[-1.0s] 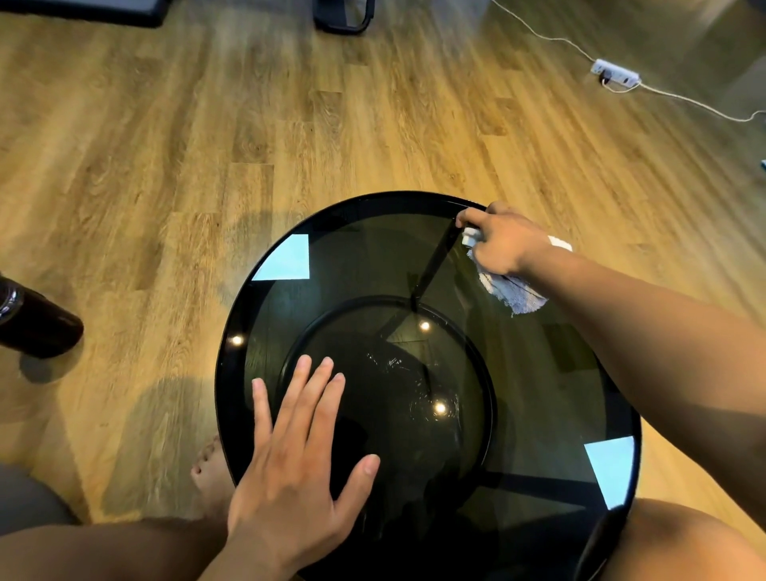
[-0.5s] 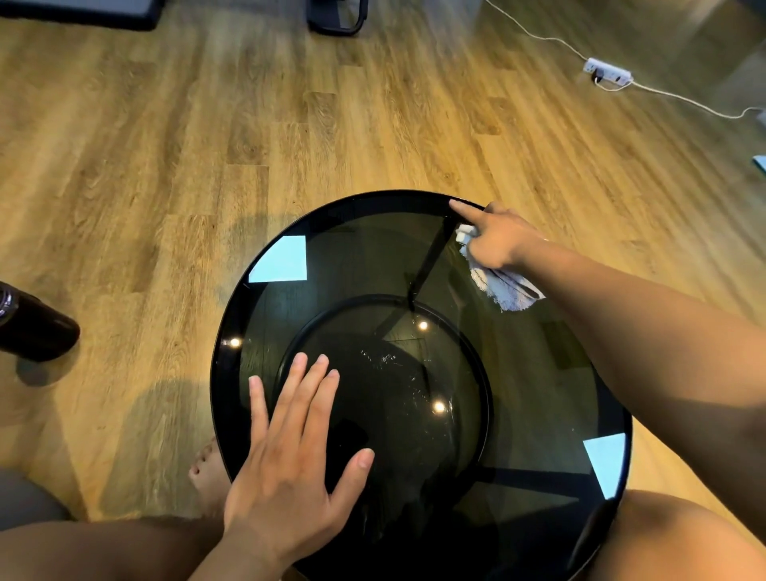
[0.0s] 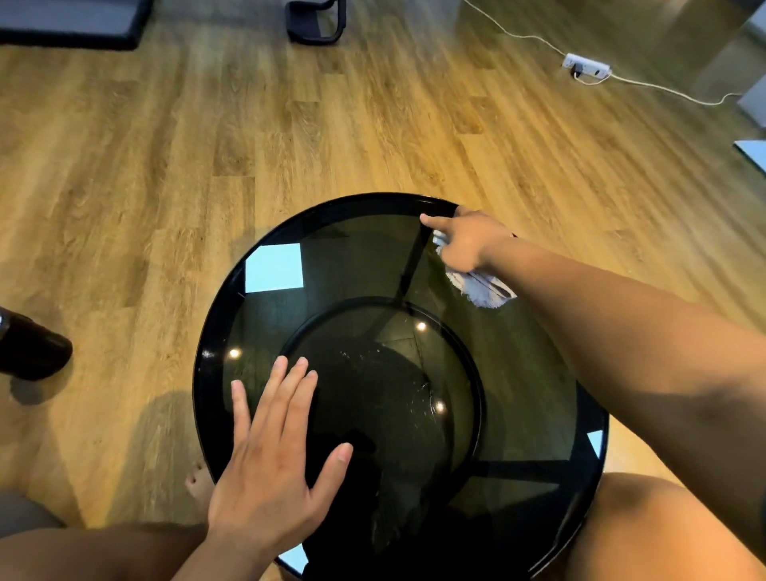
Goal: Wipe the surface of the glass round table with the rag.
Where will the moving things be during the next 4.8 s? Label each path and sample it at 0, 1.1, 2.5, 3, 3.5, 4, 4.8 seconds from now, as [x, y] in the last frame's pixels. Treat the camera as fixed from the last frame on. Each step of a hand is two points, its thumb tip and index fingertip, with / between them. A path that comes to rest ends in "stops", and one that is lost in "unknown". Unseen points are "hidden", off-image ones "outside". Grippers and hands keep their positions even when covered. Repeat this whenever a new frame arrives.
white rag: [476, 279] [477, 278] [467, 257] [465, 257] [465, 260] [457, 256] [428, 247]
right hand: [462, 253]/[423, 215] [457, 244]/[423, 217] [419, 212]/[450, 212] [421, 216]/[450, 215] [414, 215]/[445, 218] [432, 215]/[432, 215] [420, 195]/[422, 201]

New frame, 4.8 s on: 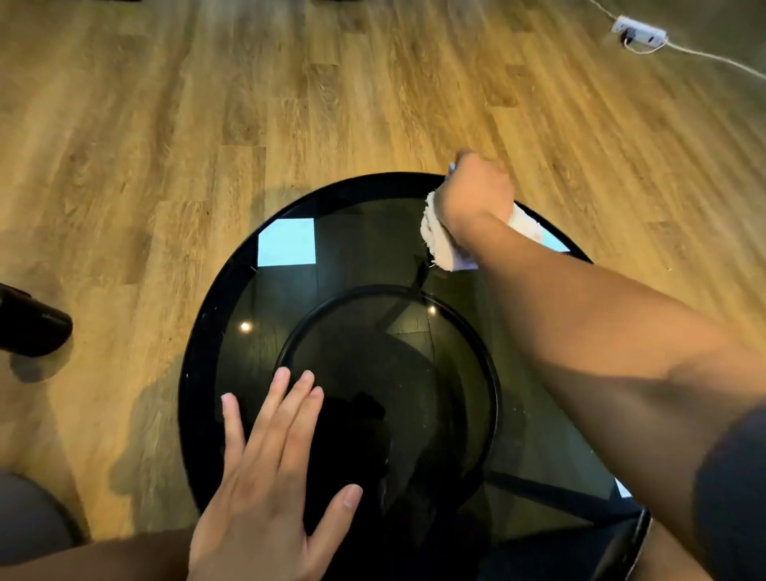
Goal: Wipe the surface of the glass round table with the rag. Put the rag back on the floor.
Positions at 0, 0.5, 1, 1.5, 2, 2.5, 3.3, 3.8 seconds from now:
white rag: [455, 237] [291, 282] [592, 314] [208, 373] outside outside outside [635, 478]
left hand: [356, 476]/[319, 392] [357, 476]/[328, 401] [343, 469]/[321, 396] [137, 491]/[152, 412] outside/[377, 514] outside outside [650, 469]/[624, 455]
right hand: [450, 176]/[452, 183] [302, 281]/[293, 252] [601, 337]/[616, 313] [214, 371]/[229, 325] outside/[553, 535] outside outside [652, 496]/[659, 493]

